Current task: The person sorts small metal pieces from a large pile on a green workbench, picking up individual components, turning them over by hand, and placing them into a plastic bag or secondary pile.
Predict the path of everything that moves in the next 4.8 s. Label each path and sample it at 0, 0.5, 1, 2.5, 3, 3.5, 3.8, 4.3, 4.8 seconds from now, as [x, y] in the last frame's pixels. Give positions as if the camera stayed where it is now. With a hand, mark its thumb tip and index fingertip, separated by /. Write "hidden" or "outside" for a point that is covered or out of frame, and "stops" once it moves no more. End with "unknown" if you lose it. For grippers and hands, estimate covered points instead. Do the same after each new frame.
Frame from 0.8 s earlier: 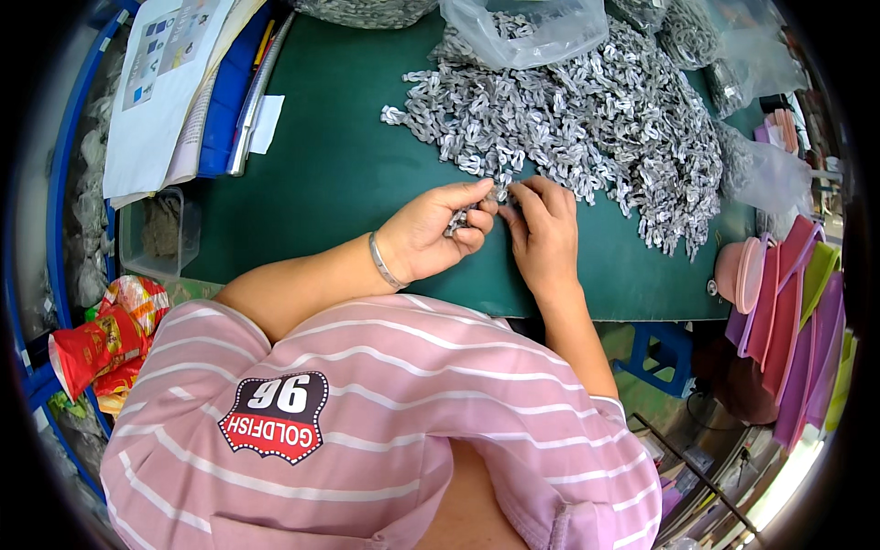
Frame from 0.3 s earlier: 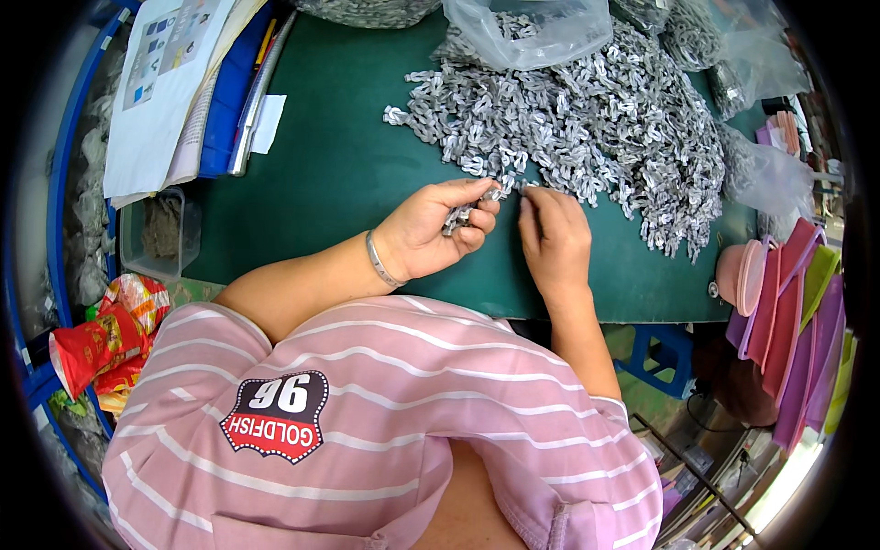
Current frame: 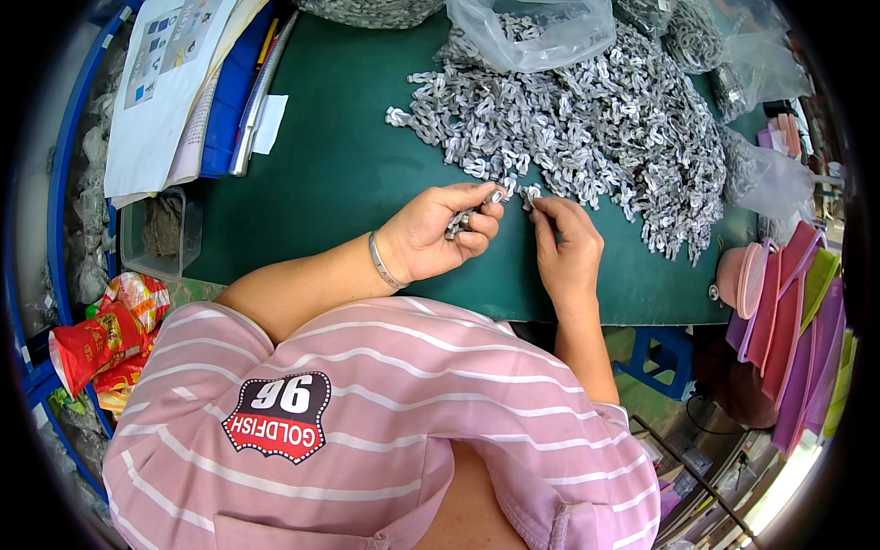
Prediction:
bunch of small metal pieces: [461, 220] [470, 225] [477, 231] [479, 214] [467, 229] [466, 211] [477, 227] [461, 221] [467, 89]
small metal clip: [529, 197] [535, 212] [520, 217] hidden hidden hidden hidden hidden hidden
small metal clip: hidden hidden hidden [525, 223] [506, 213] hidden hidden hidden hidden
small metal clip: hidden hidden hidden hidden hidden [511, 224] [517, 233] [499, 203] hidden
left hand: [486, 183]/[499, 192] [491, 187]/[505, 200] [502, 198]/[510, 207] [514, 223]/[515, 219] [489, 204]/[507, 208] [500, 225]/[498, 210] [511, 244]/[508, 233] [483, 185]/[492, 200] [480, 23]/[503, 49]
right hand: [542, 209]/[542, 204] [546, 221]/[541, 211] [540, 227]/[547, 218] [534, 229]/[539, 219] [535, 222]/[546, 212] [520, 232]/[520, 227] [526, 234]/[522, 230] [516, 213]/[519, 197] [524, 219]/[526, 216]

